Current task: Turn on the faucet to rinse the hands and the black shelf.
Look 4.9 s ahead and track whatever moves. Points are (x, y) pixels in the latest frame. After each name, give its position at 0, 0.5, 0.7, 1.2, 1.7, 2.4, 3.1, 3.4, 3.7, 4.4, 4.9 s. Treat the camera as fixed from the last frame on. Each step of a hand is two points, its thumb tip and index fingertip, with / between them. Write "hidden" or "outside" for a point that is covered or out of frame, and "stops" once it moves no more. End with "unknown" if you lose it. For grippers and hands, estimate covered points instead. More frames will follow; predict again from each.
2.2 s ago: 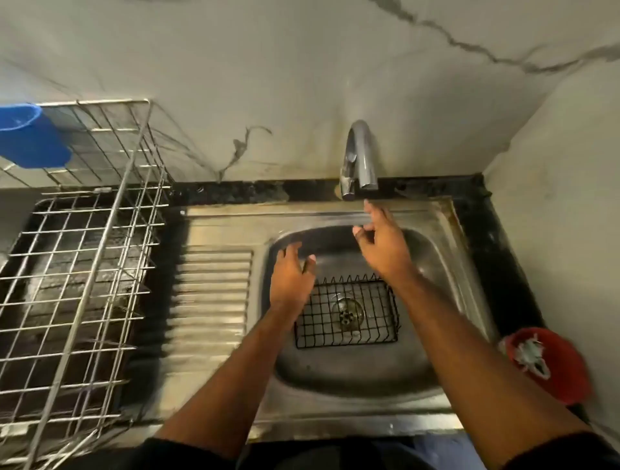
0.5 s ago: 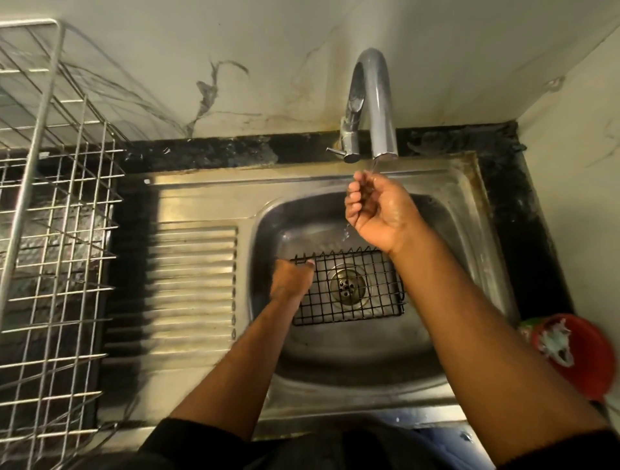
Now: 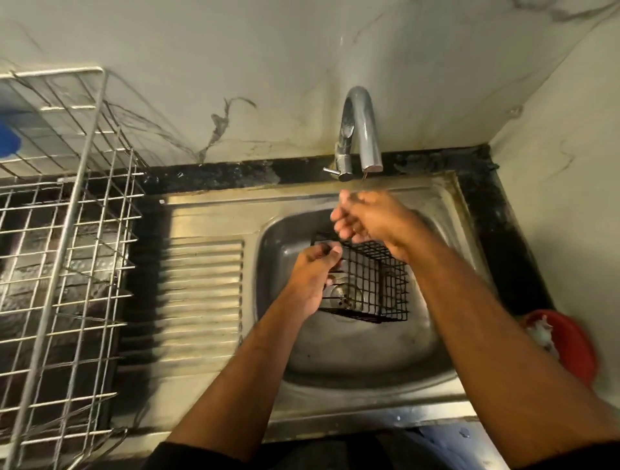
black wire shelf basket: (361, 281) (362, 268) (367, 271) (367, 255) (339, 256) (351, 257) (402, 295) (378, 276) (359, 268) (311, 278) (329, 258)
left hand: (340, 249)/(342, 249) (364, 239)/(372, 232) (371, 237)/(378, 228) (322, 221)/(354, 212) (278, 225)/(325, 224) (288, 223)/(342, 224) (374, 243)/(392, 262) (330, 247)/(348, 257) (294, 262)/(306, 292) (257, 278)/(276, 293) (285, 270)/(285, 277)
right hand: (343, 189)/(335, 214) (416, 213)/(404, 216) (421, 239)/(414, 244) (430, 270)/(420, 258) (363, 276)/(373, 231) (389, 241)/(374, 220) (472, 276)/(458, 270) (454, 289)/(444, 278) (434, 281)/(445, 264) (377, 258)/(384, 264) (403, 241)/(402, 247)

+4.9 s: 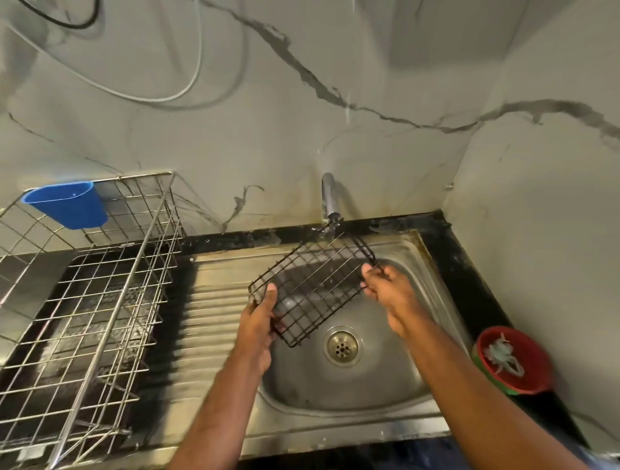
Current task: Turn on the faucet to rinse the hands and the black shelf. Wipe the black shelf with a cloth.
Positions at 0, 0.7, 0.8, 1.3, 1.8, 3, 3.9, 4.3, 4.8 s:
black wire shelf basket: (313, 286) (364, 294) (381, 290) (400, 306) (396, 308) (327, 309) (322, 293) (325, 296) (333, 295)
pale green cloth: (503, 355) (503, 355) (503, 355) (498, 351) (496, 328) (328, 278) (355, 272) (358, 275) (375, 257)
left hand: (276, 286)/(279, 300) (305, 274)/(319, 292) (326, 266)/(339, 285) (374, 263)/(386, 292) (370, 266)/(382, 294) (298, 291)/(300, 324) (293, 288)/(296, 324) (299, 292)/(300, 329) (304, 292)/(307, 328)
right hand: (364, 268)/(365, 273) (422, 299)/(427, 309) (449, 306)/(451, 307) (496, 352)/(510, 339) (499, 330)/(494, 320) (356, 282)/(324, 270) (361, 265)/(363, 251) (362, 267)/(369, 273) (374, 258)/(379, 251)

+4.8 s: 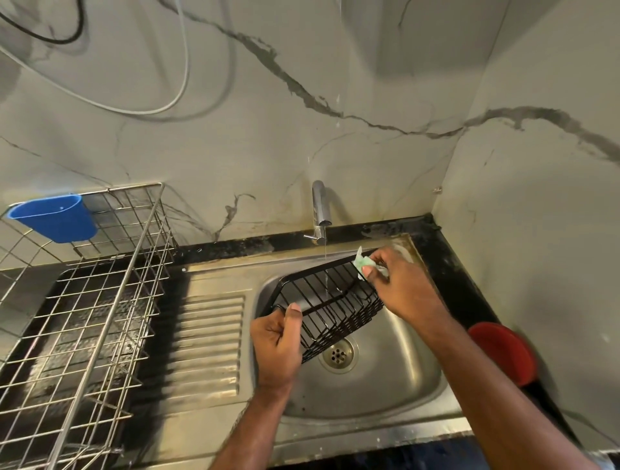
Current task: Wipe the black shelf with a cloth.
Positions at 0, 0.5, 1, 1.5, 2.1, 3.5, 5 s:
black wire shelf basket: (325, 303) (329, 296) (338, 301) (349, 285) (334, 292) (341, 288) (326, 278)
pale green cloth: (366, 264) (370, 263) (369, 258) (319, 286) (368, 238) (386, 221) (327, 269)
left hand: (295, 302)/(299, 339) (276, 292)/(286, 318) (307, 286)/(312, 310) (293, 268)/(309, 287) (288, 266)/(304, 287) (282, 268)/(296, 284) (258, 282)/(270, 295)
right hand: (364, 265)/(370, 257) (375, 264)/(377, 257) (372, 259)/(372, 247) (320, 313)/(307, 292) (386, 250)/(357, 226) (408, 224)/(382, 213) (339, 294)/(320, 260)

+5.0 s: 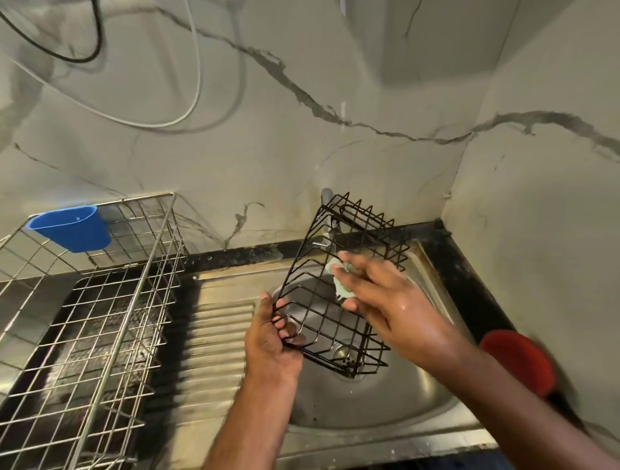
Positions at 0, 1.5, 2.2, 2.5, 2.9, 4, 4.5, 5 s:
black wire shelf basket: (337, 286) (344, 275) (357, 281) (350, 276) (341, 270) (332, 263) (350, 271) (337, 265)
pale green cloth: (340, 277) (326, 282) (351, 241) (343, 230) (327, 269) (338, 273) (385, 229) (397, 228)
left hand: (270, 290)/(282, 303) (280, 290)/(285, 306) (292, 292)/(299, 309) (286, 290)/(294, 305) (281, 291)/(282, 307) (273, 288)/(278, 298) (287, 288)/(291, 302) (274, 289)/(280, 301)
right hand: (351, 302)/(332, 268) (352, 312)/(319, 295) (377, 250)/(344, 234) (369, 252)/(337, 237) (353, 320)/(317, 303) (364, 301)/(336, 284) (410, 227)/(385, 211) (414, 234)/(404, 217)

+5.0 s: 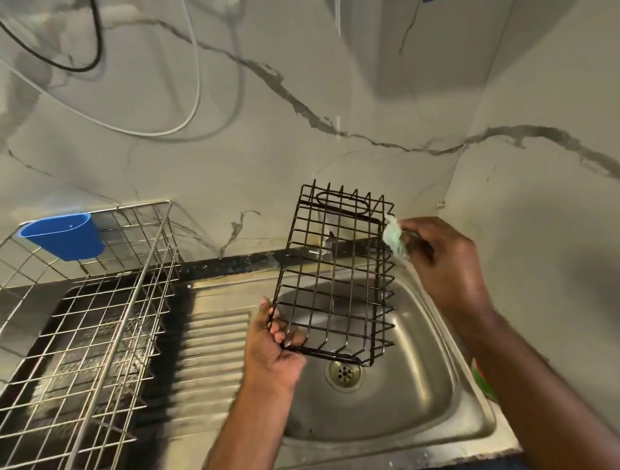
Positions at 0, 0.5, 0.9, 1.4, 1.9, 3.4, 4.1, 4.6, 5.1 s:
black wire shelf basket: (334, 274) (359, 282) (345, 308) (344, 299) (344, 320) (343, 316) (349, 316) (351, 327) (348, 322)
pale green cloth: (393, 237) (424, 269) (402, 266) (413, 265) (358, 254) (377, 286) (389, 279) (335, 286) (380, 271)
left hand: (271, 299)/(277, 310) (294, 297)/(312, 305) (273, 228)/(302, 248) (285, 251)/(294, 261) (314, 260)/(331, 283) (299, 267)/(303, 303) (302, 267)/(307, 299) (303, 267)/(309, 300) (290, 279)/(291, 299)
right hand: (410, 244)/(400, 226) (415, 259)/(404, 263) (394, 266)/(388, 291) (406, 260)/(397, 251) (366, 257)/(355, 226) (405, 274)/(376, 257) (404, 292)/(376, 277) (363, 313)/(331, 300) (402, 272)/(380, 253)

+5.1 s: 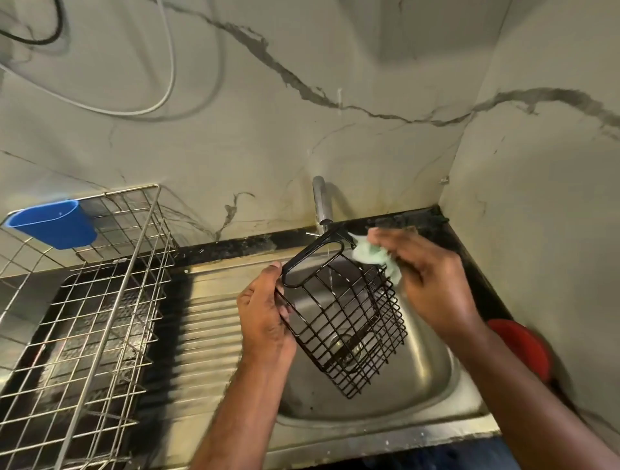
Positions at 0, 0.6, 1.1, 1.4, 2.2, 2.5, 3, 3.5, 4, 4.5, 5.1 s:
black wire shelf basket: (341, 310) (336, 305) (336, 319) (339, 295) (339, 318) (330, 321) (341, 323) (337, 329) (326, 320) (318, 316) (338, 328)
pale green cloth: (374, 256) (387, 263) (393, 318) (384, 307) (325, 308) (375, 281) (381, 287) (358, 285) (344, 304) (338, 307) (402, 333)
left hand: (280, 266)/(280, 288) (237, 267)/(252, 288) (258, 277)/(275, 286) (305, 280)/(309, 291) (306, 272)/(326, 302) (319, 287)/(325, 303) (325, 293)/(332, 305) (306, 290)/(317, 299) (270, 323)/(276, 314) (269, 331)/(273, 315) (288, 346)/(292, 346)
right hand: (398, 256)/(374, 237) (396, 266)/(381, 263) (375, 283)/(372, 288) (382, 284)/(378, 290) (336, 327)/(314, 310) (383, 284)/(363, 261) (398, 284)/(373, 263) (387, 291)/(360, 275) (373, 326)/(345, 306) (365, 338)/(339, 317) (406, 316)/(403, 302)

